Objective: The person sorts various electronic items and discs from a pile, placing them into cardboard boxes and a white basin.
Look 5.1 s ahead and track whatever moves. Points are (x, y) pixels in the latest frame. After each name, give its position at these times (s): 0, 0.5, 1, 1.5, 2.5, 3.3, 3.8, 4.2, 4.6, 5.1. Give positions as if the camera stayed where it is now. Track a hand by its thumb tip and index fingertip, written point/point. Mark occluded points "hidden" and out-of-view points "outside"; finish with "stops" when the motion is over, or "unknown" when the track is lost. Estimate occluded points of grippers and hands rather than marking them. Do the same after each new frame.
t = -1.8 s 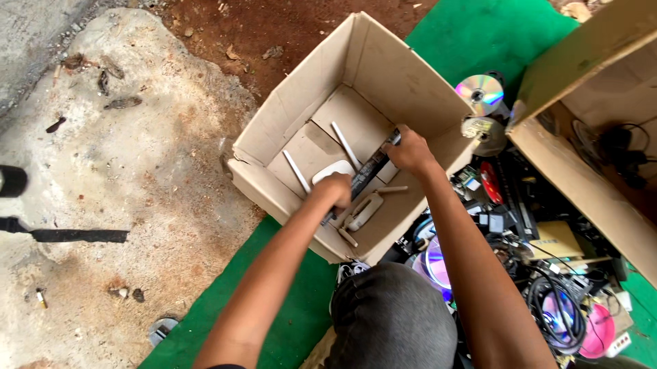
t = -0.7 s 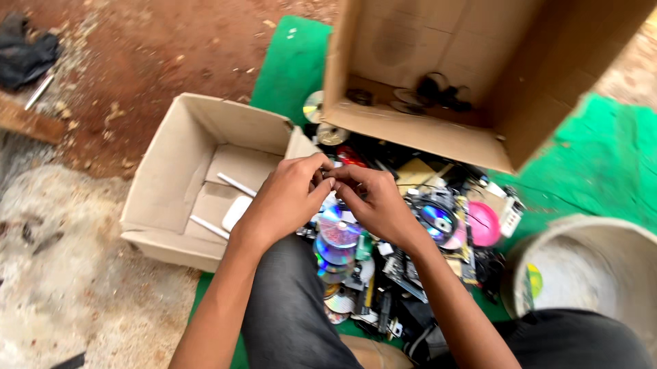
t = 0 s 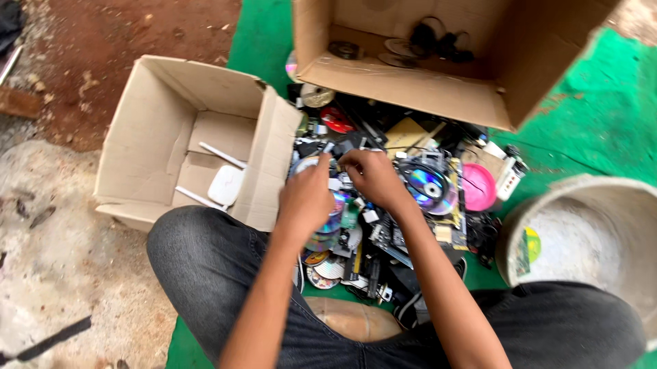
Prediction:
shiny silver-blue disc with black handwriting: hidden (317, 183) (310, 175) (360, 138) (399, 179) (394, 105) (391, 82) (394, 75) (396, 57) (396, 57)
left hand: (322, 189)/(327, 160) (308, 188)/(288, 177) (295, 170)/(291, 171) (322, 139)/(317, 118) (372, 162)/(369, 179) (380, 124)/(365, 99) (389, 77)/(374, 65) (388, 76)/(379, 77) (384, 96)/(384, 94) (331, 178)/(334, 175)
right hand: (348, 165)/(339, 163) (306, 173)/(302, 160) (299, 157)/(299, 160) (390, 158)/(370, 159) (451, 182)/(448, 162) (433, 118)/(446, 82) (407, 90)/(419, 78) (413, 87)/(413, 79) (424, 99)/(416, 87) (385, 184)/(372, 175)

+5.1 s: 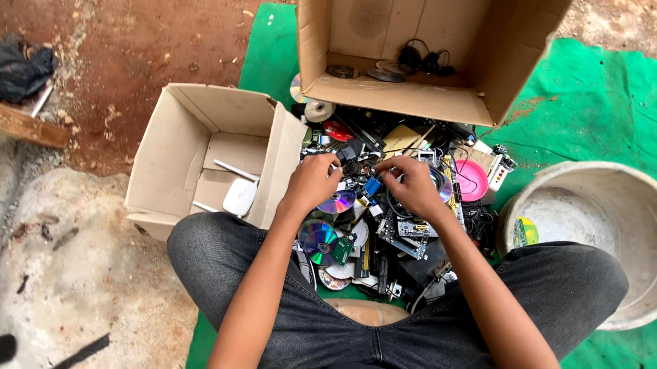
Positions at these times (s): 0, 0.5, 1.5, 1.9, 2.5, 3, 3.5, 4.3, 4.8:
white DVD-R disc with red markings: (336, 198) (344, 188) (367, 161) (434, 176) (441, 198) (434, 174) (415, 142) (385, 89) (371, 93)
left hand: (338, 172)/(340, 171) (328, 204)/(329, 203) (344, 130)/(336, 134) (402, 157)/(411, 140) (421, 228)/(450, 144) (406, 180)/(410, 131) (387, 142)/(384, 110) (370, 106)/(362, 75) (366, 80)/(357, 76)
right hand: (385, 174)/(374, 167) (333, 208)/(339, 201) (396, 150)/(369, 158) (479, 164)/(460, 167) (481, 139)/(453, 160) (484, 136)/(460, 151) (476, 134)/(455, 134) (412, 91)/(415, 66) (388, 92)/(392, 86)

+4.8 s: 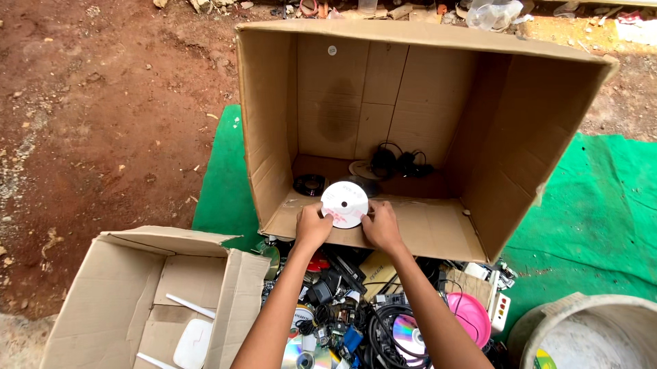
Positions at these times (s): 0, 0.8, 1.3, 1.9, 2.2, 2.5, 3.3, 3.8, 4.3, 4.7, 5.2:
white DVD-R disc with red markings: (344, 204) (332, 168) stops
white disc handwritten SPSS 12, 13, 14: (305, 359) (305, 359) (305, 359) (300, 360) outside outside outside outside outside outside outside
left hand: (332, 215)/(324, 203) (327, 273)/(331, 262) (310, 363)/(310, 350) (282, 363)/(284, 357) (279, 357)/(281, 348) outside/(305, 365) outside outside outside outside outside
right hand: (360, 216)/(364, 206) (362, 283)/(354, 276) outside outside/(305, 365) outside outside outside outside outside outside outside

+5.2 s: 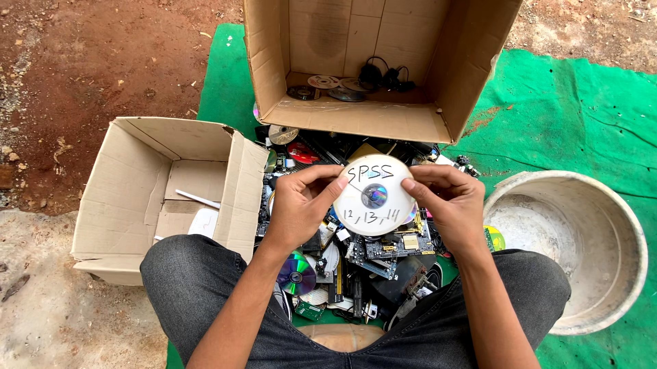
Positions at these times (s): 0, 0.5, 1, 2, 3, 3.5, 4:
white disc handwritten SPSS 12, 13, 14: (374, 195) (368, 189) (352, 147) (343, 91) hidden hidden hidden
white and blue Gigabyte driver disc: hidden hidden hidden hidden hidden (286, 208) (273, 204)
left hand: (346, 178)/(349, 170) (341, 174)/(342, 167) (327, 132)/(324, 127) (337, 109)/(333, 96) (321, 198)/(327, 193) (279, 212)/(278, 204) (278, 218)/(266, 216)
right hand: (403, 181)/(413, 168) (401, 175)/(408, 162) (381, 154)/(381, 138) (359, 113)/(358, 106) (355, 198)/(347, 192) (331, 209)/(321, 205) (293, 202)/(286, 193)

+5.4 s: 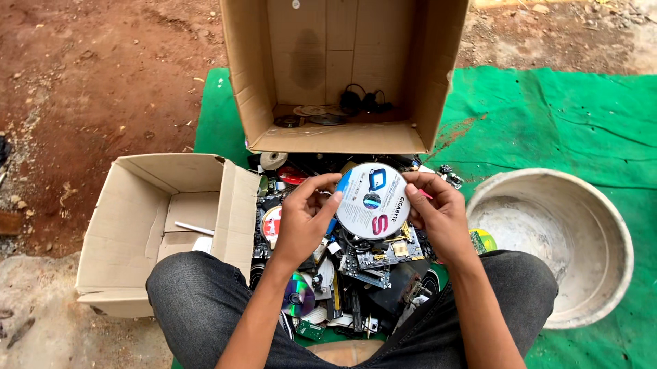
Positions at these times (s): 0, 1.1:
white and blue Gigabyte driver disc: (372, 201) (340, 197)
left hand: (338, 194)/(339, 177) (307, 198)/(306, 184)
right hand: (410, 188)/(404, 180) (370, 204)/(370, 178)

